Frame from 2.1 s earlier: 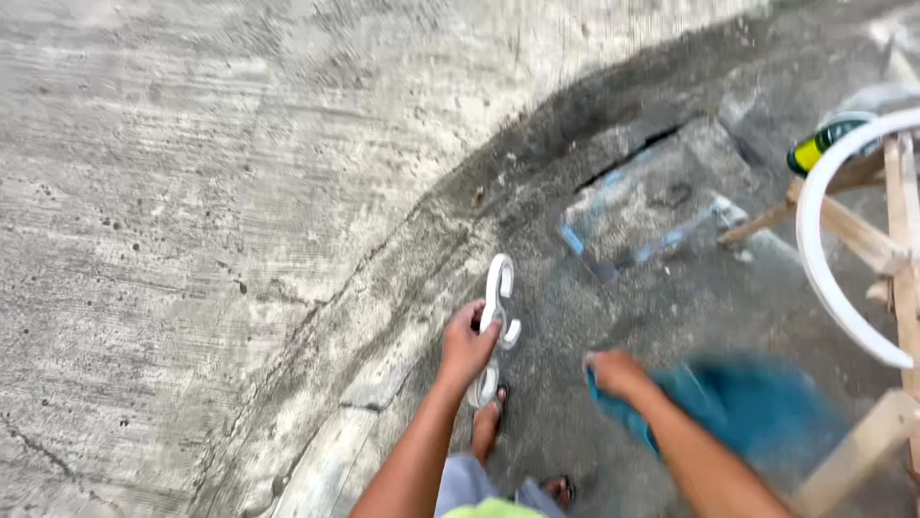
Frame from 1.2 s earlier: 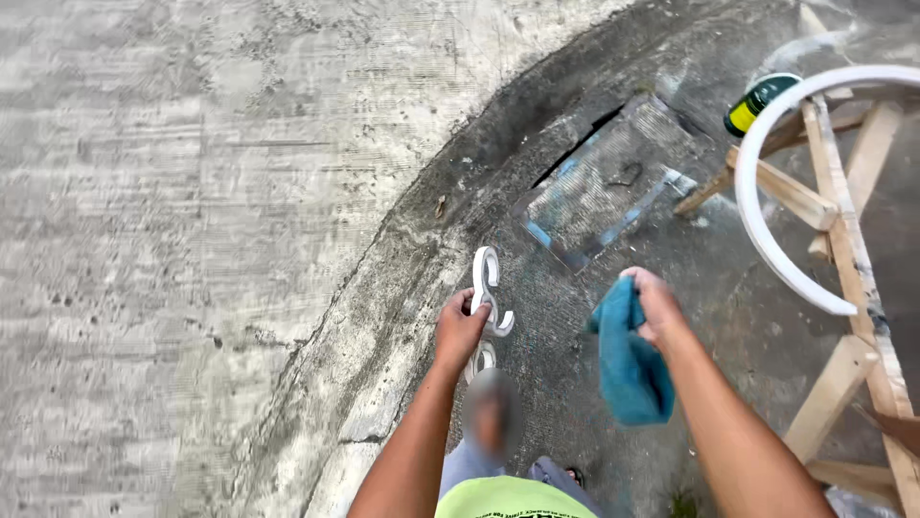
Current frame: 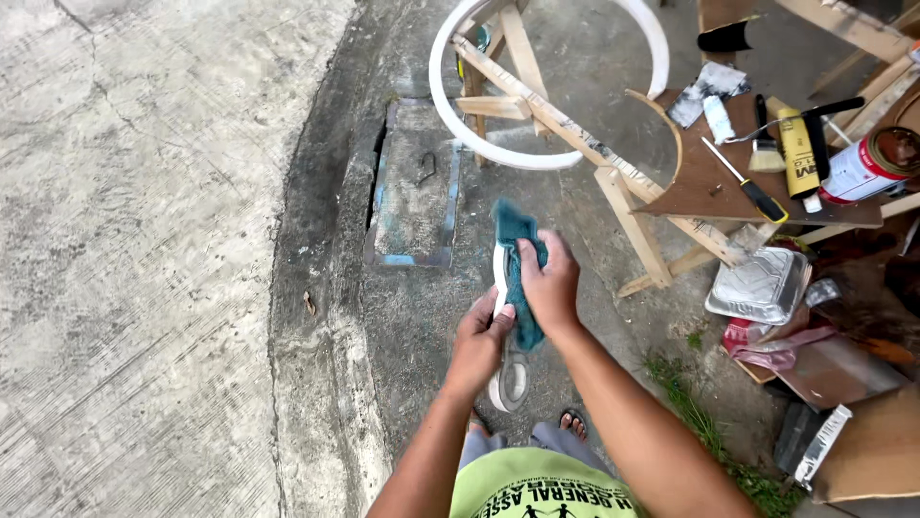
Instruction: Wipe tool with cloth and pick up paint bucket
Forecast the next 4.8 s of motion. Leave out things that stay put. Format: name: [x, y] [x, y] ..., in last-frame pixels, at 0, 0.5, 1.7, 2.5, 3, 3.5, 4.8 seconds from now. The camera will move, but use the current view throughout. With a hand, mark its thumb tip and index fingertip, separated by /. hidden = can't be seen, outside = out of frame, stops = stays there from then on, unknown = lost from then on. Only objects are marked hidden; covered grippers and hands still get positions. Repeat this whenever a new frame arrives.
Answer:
white curly scroll ornament: [505, 319] [478, 288] [560, 267] [564, 263] [562, 257] [548, 271] [551, 239]
teal cloth: [520, 273] [536, 313] [604, 300] [643, 306] [620, 246] [603, 234] [571, 274]
left hand: [514, 302]/[503, 283] [472, 276]/[461, 252] [559, 250]/[564, 254] [562, 236]/[572, 249] [538, 250]/[547, 255] [535, 266]/[540, 272] [541, 229]/[524, 216]
right hand: [518, 254]/[526, 246] [528, 305]/[526, 297] [600, 317]/[617, 299] [630, 312]/[611, 285] [589, 251]/[607, 223] [584, 242]/[606, 189] [571, 304]/[574, 292]

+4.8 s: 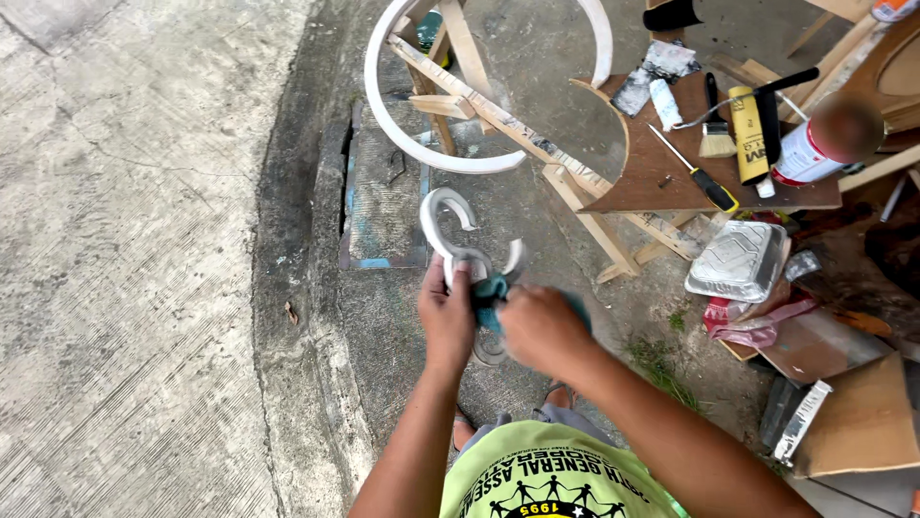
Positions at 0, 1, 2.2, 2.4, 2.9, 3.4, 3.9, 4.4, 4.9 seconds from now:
white curly scroll ornament: [471, 268] [483, 270] [506, 248] [622, 248] [815, 353] [788, 323] [796, 351] [857, 351] [871, 359]
teal cloth: [496, 302] [502, 339] [547, 326] [651, 317] [913, 406] [898, 358] [845, 409] [834, 412] [895, 454]
left hand: [457, 260]/[445, 245] [474, 266]/[464, 245] [474, 237]/[487, 250] [586, 243]/[585, 243] [790, 238]/[851, 266] [803, 326]/[788, 333] [808, 338]/[795, 351] [858, 326]/[852, 342] [884, 342]/[875, 357]
right hand: [496, 334]/[502, 320] [503, 338]/[494, 332] [570, 297]/[589, 265] [710, 277]/[716, 255] outside [902, 358]/outside [854, 403]/[824, 401] [832, 419]/[847, 405] [857, 430]/[898, 420]

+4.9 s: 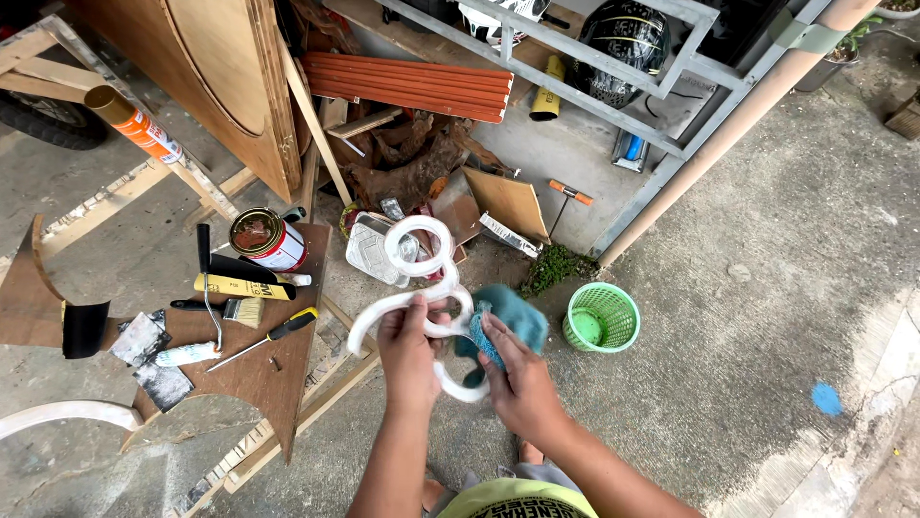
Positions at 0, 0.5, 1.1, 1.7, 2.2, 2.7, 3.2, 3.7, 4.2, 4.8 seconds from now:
white curly scroll ornament: [436, 305] [430, 295] [433, 294] [415, 280] [436, 294] [464, 370] [469, 351] [463, 331] [443, 331] [419, 351]
teal cloth: [503, 324] [544, 335] [480, 387] [472, 365] [507, 326] [501, 330] [498, 320] [488, 296] [438, 301] [450, 354]
left hand: [422, 297]/[435, 301] [414, 287]/[430, 291] [412, 279]/[435, 287] [401, 273]/[420, 273] [484, 371]/[491, 349] [472, 361]/[453, 288] [470, 343]/[458, 333] [462, 329]/[453, 315] [450, 331]/[445, 320] [415, 323]/[413, 331]
right hand: [487, 344]/[479, 314] [563, 289]/[552, 288] [514, 333]/[488, 313] [490, 339]/[495, 305] [513, 296]/[517, 270] [485, 321]/[477, 318] [494, 307]/[486, 295] [497, 301]/[512, 255] [449, 352]/[456, 302] [449, 351]/[439, 339]

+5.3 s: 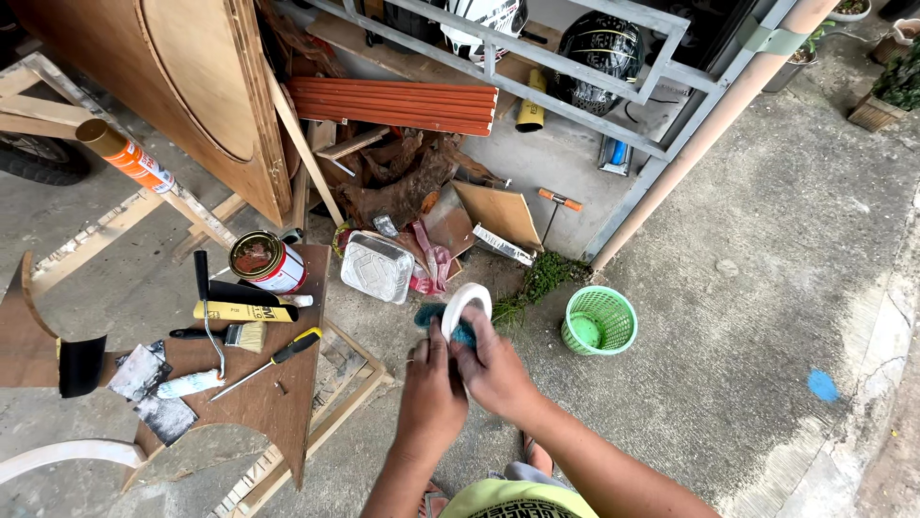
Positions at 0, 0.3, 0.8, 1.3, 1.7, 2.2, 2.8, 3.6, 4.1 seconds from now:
white curly scroll ornament: [454, 324] [459, 334] [432, 324] [439, 341] [438, 341] [430, 333] [440, 341] [433, 294] [444, 281]
teal cloth: [448, 325] [438, 340] [423, 324] [451, 340] [433, 336] [433, 335] [436, 312] [419, 303] [431, 307]
left hand: [457, 370]/[434, 320] [456, 378]/[437, 331] [438, 363]/[415, 331] [438, 367]/[426, 347] [436, 372]/[425, 345] [431, 363]/[415, 343] [439, 381]/[427, 339] [404, 331]/[437, 335] [437, 311]/[420, 304]
right hand: [452, 347]/[451, 310] [479, 319]/[470, 315] [443, 358]/[424, 333] [463, 319]/[450, 322] [445, 349]/[436, 346] [446, 334]/[443, 331] [450, 314]/[452, 325] [427, 387]/[425, 358] [449, 369]/[432, 353]

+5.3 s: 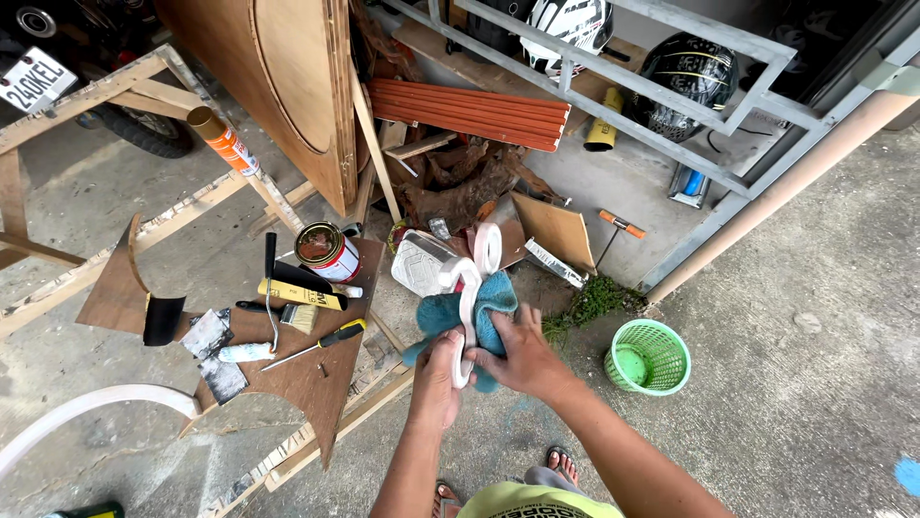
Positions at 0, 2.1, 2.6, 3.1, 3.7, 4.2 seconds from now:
white curly scroll ornament: [469, 298] [420, 340] [341, 369] [364, 383] [366, 387] [414, 362]
teal cloth: [471, 321] [427, 372] [358, 433] [368, 436] [377, 399] [441, 414]
right hand: [468, 354]/[488, 326] [402, 369]/[430, 376] [339, 403]/[351, 407] [355, 416]/[363, 415] [378, 407]/[368, 410] [424, 376]/[416, 385]

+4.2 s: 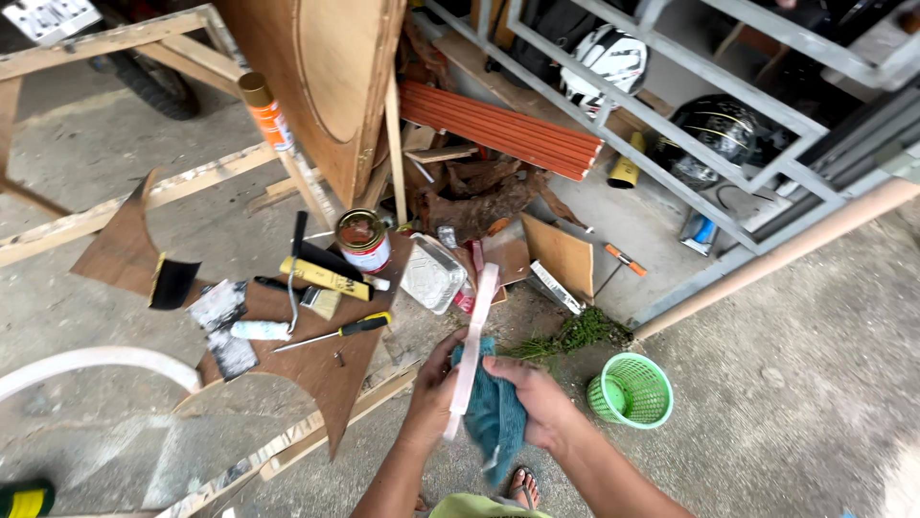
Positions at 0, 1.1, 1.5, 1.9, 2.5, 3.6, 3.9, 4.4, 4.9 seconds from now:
white curly scroll ornament: [471, 353] [480, 335] [456, 330] [489, 347] [482, 337] [496, 348] [506, 349] [566, 339] [577, 334]
teal cloth: [492, 407] [484, 406] [502, 351] [504, 386] [506, 355] [528, 368] [534, 373] [599, 347] [606, 351]
left hand: [470, 366]/[472, 330] [481, 340]/[487, 319] [455, 329]/[462, 338] [490, 348]/[494, 334] [487, 333]/[488, 343] [494, 347]/[497, 339] [508, 346]/[513, 334] [573, 333]/[565, 323] [585, 331]/[576, 322]
right hand: [479, 367]/[467, 375] [491, 356]/[480, 354] [497, 358]/[492, 350] [497, 371]/[507, 376] [501, 366]/[497, 367] [510, 375]/[513, 383] [513, 376]/[517, 383] [581, 359]/[580, 363] [590, 356]/[589, 363]

